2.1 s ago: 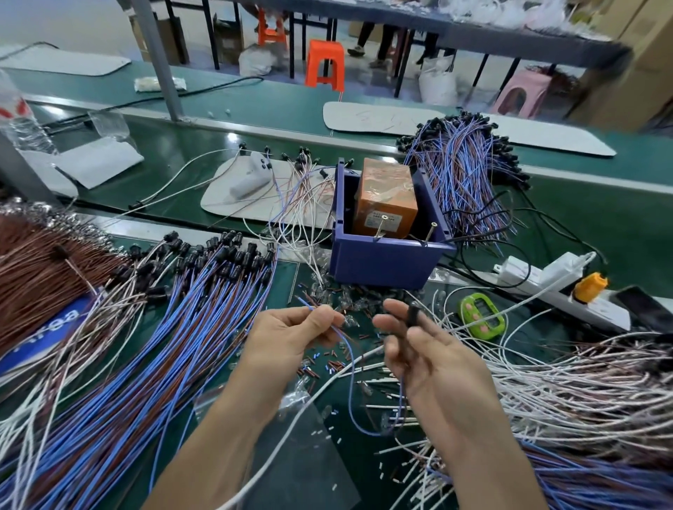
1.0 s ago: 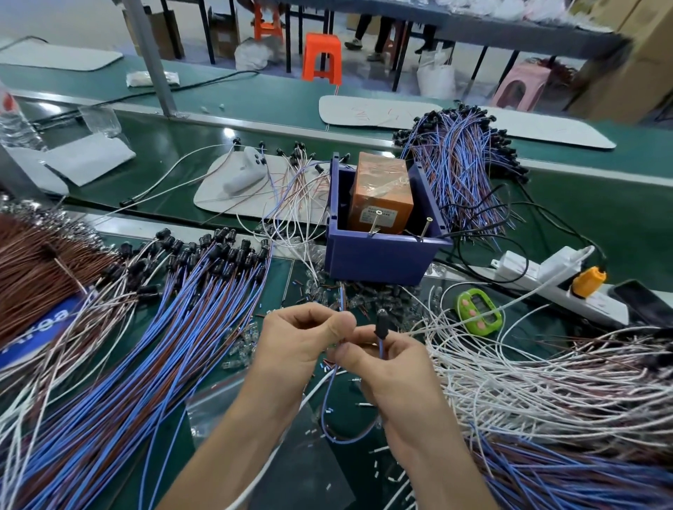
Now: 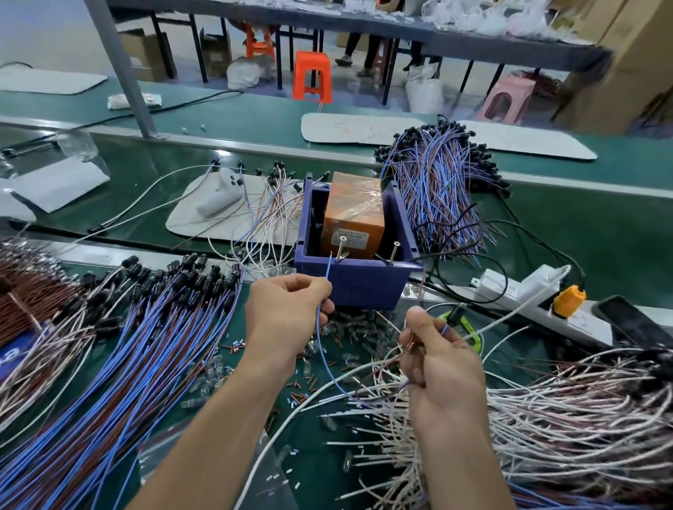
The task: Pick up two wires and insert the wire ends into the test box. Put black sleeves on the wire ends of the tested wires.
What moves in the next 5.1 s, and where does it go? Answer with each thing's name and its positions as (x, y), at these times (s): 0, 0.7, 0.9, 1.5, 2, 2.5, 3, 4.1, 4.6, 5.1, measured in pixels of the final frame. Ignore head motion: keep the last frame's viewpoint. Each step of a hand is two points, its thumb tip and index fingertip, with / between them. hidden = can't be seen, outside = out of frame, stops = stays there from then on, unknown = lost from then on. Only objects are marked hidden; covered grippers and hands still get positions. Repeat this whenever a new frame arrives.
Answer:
blue and brown wire pair with black socket: (349, 395) (359, 395) (358, 390) (357, 390) (358, 395) (361, 396) (360, 392) (351, 406) (350, 416) (333, 449)
left hand: (326, 285)/(334, 286) (335, 284)/(344, 290) (336, 285)/(346, 288) (335, 285)/(345, 286) (328, 285)/(339, 287) (335, 286)/(347, 290) (335, 285)/(347, 287) (336, 294)/(345, 298) (355, 323)/(357, 317) (350, 338)/(350, 412)
right hand: (407, 314)/(410, 321) (397, 304)/(406, 319) (396, 296)/(402, 311) (385, 296)/(390, 304) (398, 309)/(404, 318) (398, 309)/(409, 317) (399, 300)/(407, 306) (383, 316)/(388, 324) (349, 344)/(355, 375) (330, 389)/(344, 424)

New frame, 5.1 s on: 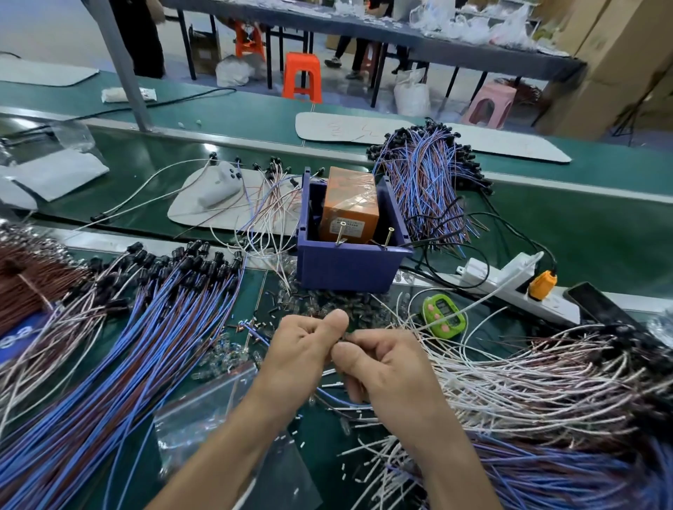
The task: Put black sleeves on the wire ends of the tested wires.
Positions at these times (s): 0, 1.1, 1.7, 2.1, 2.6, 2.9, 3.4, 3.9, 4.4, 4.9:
blue and brown wire pair with black socket: (339, 402) (331, 387) (325, 388) (325, 382) (328, 379) (328, 382) (329, 384) (329, 387) (333, 394) (338, 398)
left hand: (352, 308)/(352, 372) (345, 306)/(308, 352) (337, 298)/(318, 348) (331, 294)/(298, 340) (329, 290)/(297, 337) (343, 298)/(322, 347) (335, 296)/(318, 341) (333, 293)/(308, 334) (351, 326)/(323, 349) (326, 286)/(311, 323)
right hand: (335, 351)/(347, 382) (332, 345)/(329, 371) (328, 334)/(327, 360) (322, 332)/(328, 360) (324, 330)/(326, 354) (317, 323)/(318, 350) (321, 329)/(328, 359) (323, 326)/(339, 361) (332, 350)/(349, 381) (358, 335)/(363, 366)

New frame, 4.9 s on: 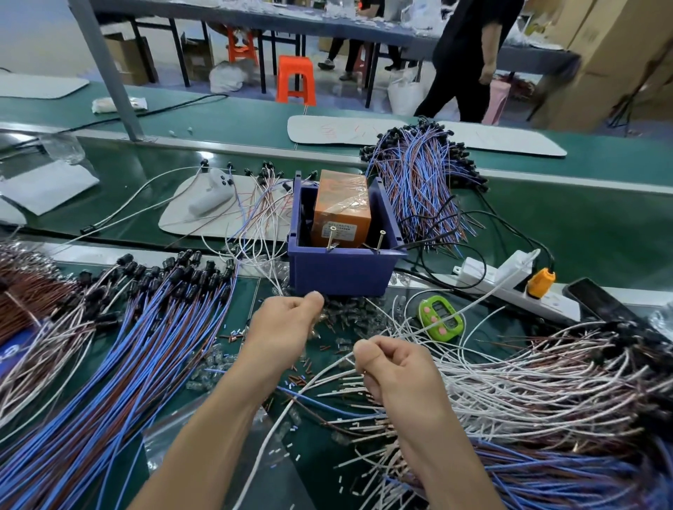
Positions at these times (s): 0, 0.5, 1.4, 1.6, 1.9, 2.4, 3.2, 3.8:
blue and brown wire pair with black socket: (331, 409) (332, 410) (310, 403) (313, 404) (314, 390) (329, 404) (330, 410) (330, 414)
tiny clear bulb: hidden hidden hidden hidden (270, 272) (319, 334) (333, 353) (331, 349)
left hand: (318, 292)/(304, 331) (318, 316)/(319, 303) (282, 271)/(286, 265) (274, 262)/(278, 262) (271, 272)/(270, 260) (314, 332)/(318, 323) (323, 353)/(324, 343) (323, 351)/(322, 340)
right hand: (351, 342)/(356, 375) (346, 362)/(350, 386) (329, 347)/(333, 371) (331, 346)/(335, 371) (338, 327)/(332, 341) (336, 352)/(324, 352) (337, 348)/(323, 344) (338, 348)/(323, 344)

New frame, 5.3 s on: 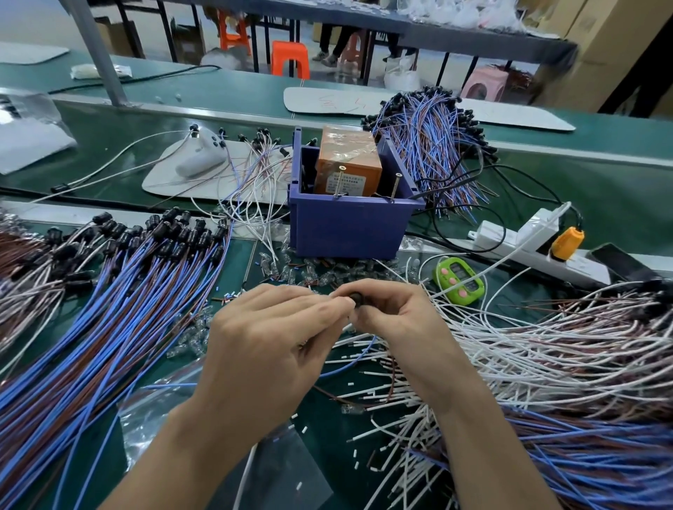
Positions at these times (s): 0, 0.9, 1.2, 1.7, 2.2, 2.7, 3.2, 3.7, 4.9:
blue and brown wire pair with black socket: (347, 367) (343, 383) (347, 376) (346, 376) (344, 375) (340, 376) (340, 363) (337, 363) (352, 373)
tiny clear bulb: (351, 303) (328, 300) (328, 302) (330, 305) (334, 306) (336, 294) (350, 297) (360, 304) (346, 308)
left hand: (343, 310)/(348, 299) (322, 301)/(333, 282) (326, 303)/(333, 282) (328, 304)/(337, 286) (331, 310)/(336, 291) (331, 297)/(336, 279) (364, 302)/(344, 271) (360, 310)/(358, 290) (337, 309)/(344, 290)
right hand: (349, 314)/(328, 299) (339, 315)/(327, 305) (342, 318)/(347, 308) (344, 317)/(348, 312) (347, 314)/(349, 308) (346, 305)/(352, 299) (369, 307)/(368, 284) (363, 309)/(363, 287) (354, 318)/(352, 301)

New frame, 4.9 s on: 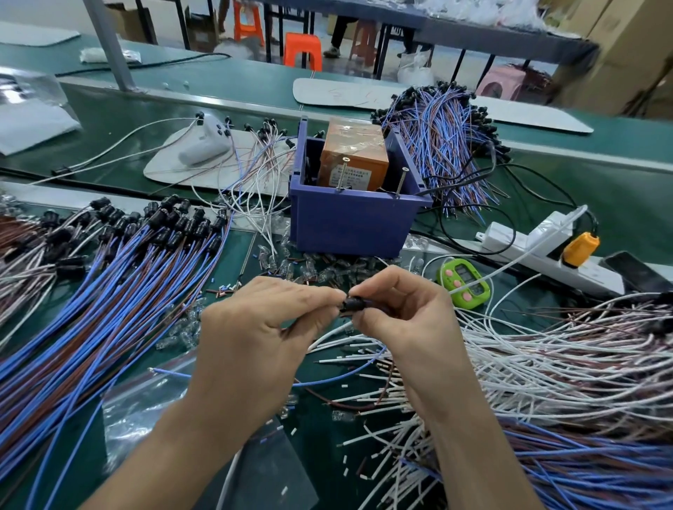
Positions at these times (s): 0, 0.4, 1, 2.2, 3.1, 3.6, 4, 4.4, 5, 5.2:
blue and brown wire pair with black socket: (345, 375) (347, 378) (345, 379) (343, 379) (339, 388) (375, 400) (344, 374) (338, 379) (339, 384) (345, 379)
tiny clear bulb: (342, 307) (334, 303) (335, 304) (338, 307) (351, 302) (369, 322) (354, 314) (336, 307) (332, 313) (345, 307)
left hand: (333, 308)/(341, 288) (332, 307)/(333, 274) (334, 307)/(336, 286) (337, 309)/(340, 291) (346, 298)/(345, 285) (364, 318)/(360, 293) (362, 319)/(351, 281) (349, 314)/(340, 286) (336, 314)/(339, 291) (351, 311)/(354, 274)
right hand: (351, 318)/(349, 300) (346, 312)/(349, 297) (344, 314)/(349, 300) (341, 318)/(352, 304) (393, 302)/(366, 305) (386, 310)/(365, 309) (368, 312)/(356, 303) (348, 305)/(347, 299) (344, 310)/(339, 307) (357, 305)/(353, 301)

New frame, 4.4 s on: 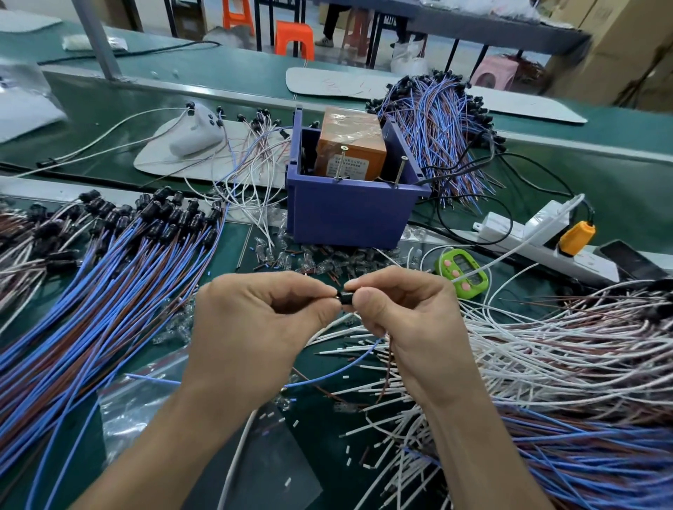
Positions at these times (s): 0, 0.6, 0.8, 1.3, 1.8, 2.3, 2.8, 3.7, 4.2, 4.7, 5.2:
blue and brown wire pair with black socket: (341, 370) (341, 375) (347, 370) (347, 376) (352, 377) (348, 380) (347, 378) (348, 376) (346, 379) (341, 374) (251, 226)
tiny clear bulb: (338, 298) (334, 304) (347, 298) (345, 303) (345, 294) (341, 302) (338, 299) (340, 308) (338, 307) (304, 273) hidden
left hand: (350, 305)/(342, 277) (337, 305)/(340, 281) (352, 301)/(355, 264) (350, 307)/(351, 296) (353, 302)/(353, 279) (343, 308)/(355, 290) (341, 306)/(352, 284) (356, 341)/(349, 302) (348, 316)/(346, 299) (305, 281)/(307, 254) (312, 280)/(316, 238)
right hand: (349, 296)/(348, 290) (345, 301)/(340, 297) (358, 296)/(354, 292) (353, 298)/(348, 295) (358, 295)/(355, 289) (352, 301)/(346, 296) (349, 293)/(347, 291) (353, 301)/(348, 298) (347, 303)/(342, 298) (386, 274)/(384, 270) (280, 218)/(245, 186)

